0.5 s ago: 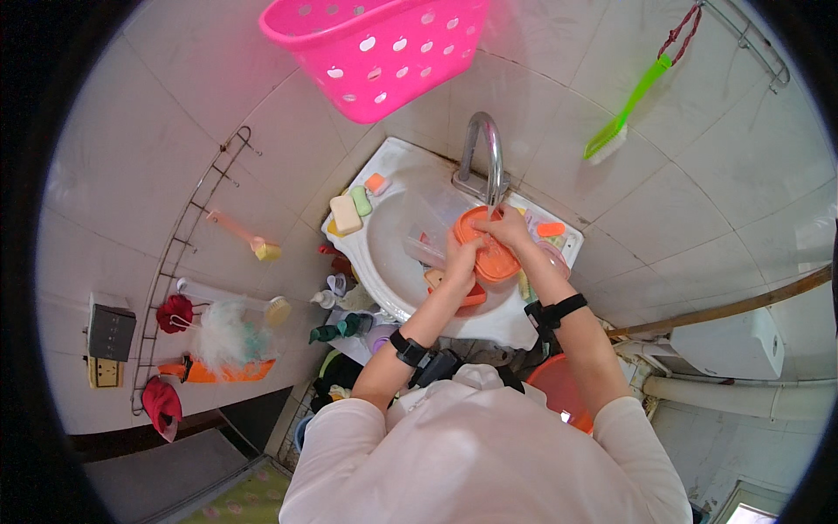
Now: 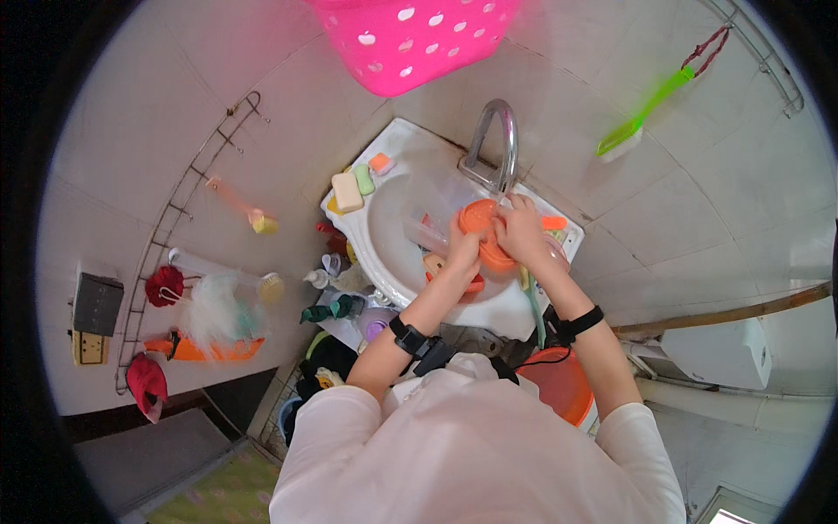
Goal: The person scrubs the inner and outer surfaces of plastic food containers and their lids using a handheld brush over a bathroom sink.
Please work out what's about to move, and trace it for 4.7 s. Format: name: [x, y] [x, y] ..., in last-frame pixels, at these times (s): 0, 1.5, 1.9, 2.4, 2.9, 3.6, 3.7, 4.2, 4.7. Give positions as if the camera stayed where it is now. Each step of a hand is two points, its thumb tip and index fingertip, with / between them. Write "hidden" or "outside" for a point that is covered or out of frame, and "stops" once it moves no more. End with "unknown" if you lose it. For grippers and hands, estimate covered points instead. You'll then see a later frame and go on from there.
orange slotted plastic container: [487, 236] [494, 228] [478, 192] [486, 176] [488, 178] [495, 185] [499, 187] [499, 216] [502, 226]
left hand: [484, 233]/[462, 207] [485, 232]/[477, 194] [476, 195]/[458, 167] [486, 208]/[482, 186] [490, 203]/[485, 187] [489, 206]/[488, 189] [484, 203]/[482, 185] [481, 196]/[480, 195] [488, 206]/[472, 210]
right hand: [495, 220]/[496, 206] [503, 217]/[498, 198] [502, 216]/[503, 208] [482, 204]/[489, 195] [493, 201]/[507, 192] [509, 199]/[509, 198] [512, 196]/[512, 196] [508, 196]/[511, 211] [518, 199]/[511, 209]

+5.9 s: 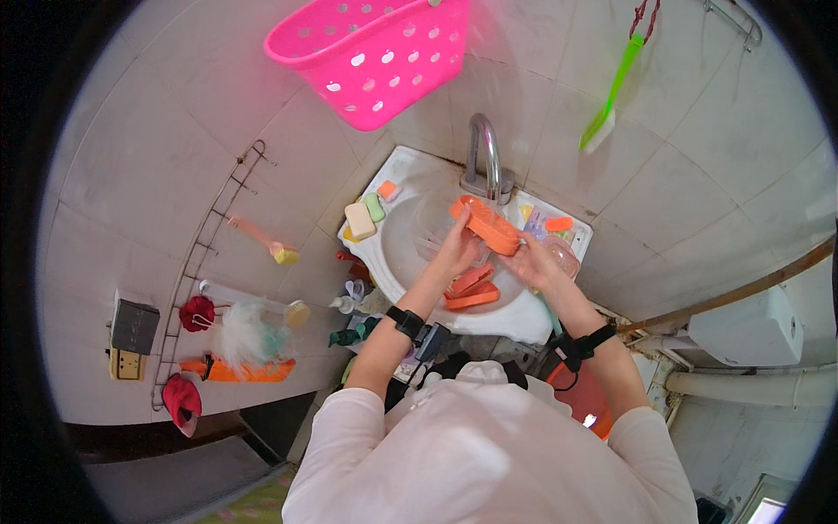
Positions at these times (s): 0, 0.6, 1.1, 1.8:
orange slotted plastic container: [487, 225] [464, 226] [477, 240] [467, 235]
teal long-handled scrub brush: hidden [541, 285] [501, 231] [495, 237]
left hand: [464, 205]/[487, 206] [446, 187]/[473, 208] [462, 197]/[485, 210] [462, 197]/[481, 206]
right hand: [518, 227]/[501, 230] [540, 305]/[551, 290] [508, 260]/[499, 232] [512, 260]/[497, 231]

